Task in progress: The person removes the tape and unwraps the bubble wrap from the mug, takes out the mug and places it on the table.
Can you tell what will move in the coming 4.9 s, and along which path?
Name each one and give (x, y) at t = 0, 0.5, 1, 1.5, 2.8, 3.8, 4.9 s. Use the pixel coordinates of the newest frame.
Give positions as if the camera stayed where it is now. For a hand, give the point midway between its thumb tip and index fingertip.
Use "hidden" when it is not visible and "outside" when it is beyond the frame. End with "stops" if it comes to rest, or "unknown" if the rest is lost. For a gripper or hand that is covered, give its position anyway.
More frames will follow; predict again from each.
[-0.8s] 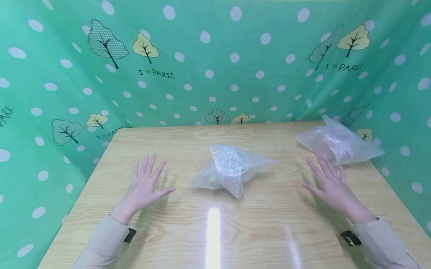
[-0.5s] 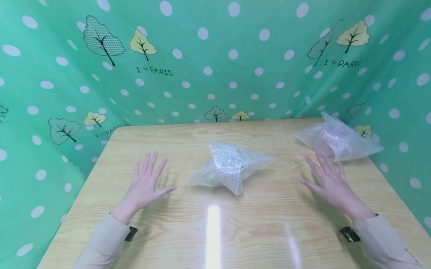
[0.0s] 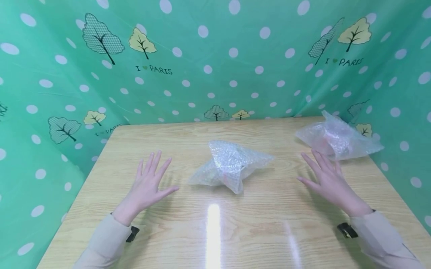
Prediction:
right hand: (301, 166) (297, 165) (290, 162) (275, 161) (241, 164) (232, 168) unknown

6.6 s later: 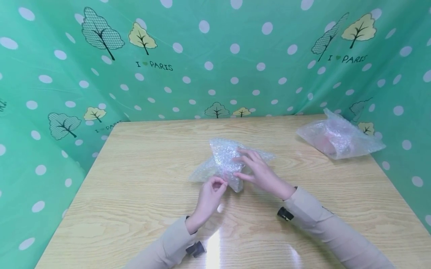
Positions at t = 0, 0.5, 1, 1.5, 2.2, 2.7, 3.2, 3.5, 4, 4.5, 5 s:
left hand: (225, 185) (225, 186) (226, 186) (223, 184) (222, 178) (219, 171) (216, 164) (217, 164) (217, 163) (218, 165) (221, 166)

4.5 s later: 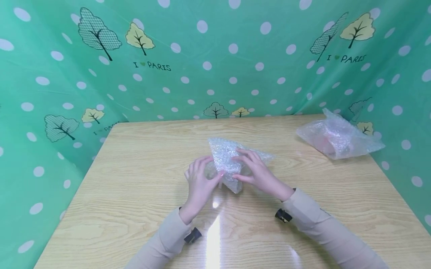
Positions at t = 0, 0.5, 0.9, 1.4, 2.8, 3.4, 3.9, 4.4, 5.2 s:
clear bubble wrap sheet: (228, 163) (228, 164) (228, 163) (228, 163) (230, 161) (232, 159) (233, 158) (235, 156) (237, 153)

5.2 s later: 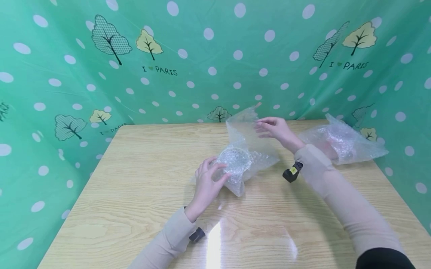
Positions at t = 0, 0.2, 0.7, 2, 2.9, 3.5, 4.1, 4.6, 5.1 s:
right hand: (256, 122) (257, 122) (259, 121) (269, 126) (273, 122) (261, 141) (249, 157) (244, 161) (243, 161)

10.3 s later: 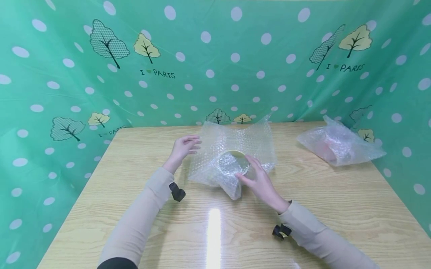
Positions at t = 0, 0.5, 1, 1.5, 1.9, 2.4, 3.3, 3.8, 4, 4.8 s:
left hand: (195, 139) (194, 140) (192, 141) (190, 139) (189, 139) (194, 141) (212, 155) (215, 157) (215, 158) (213, 161)

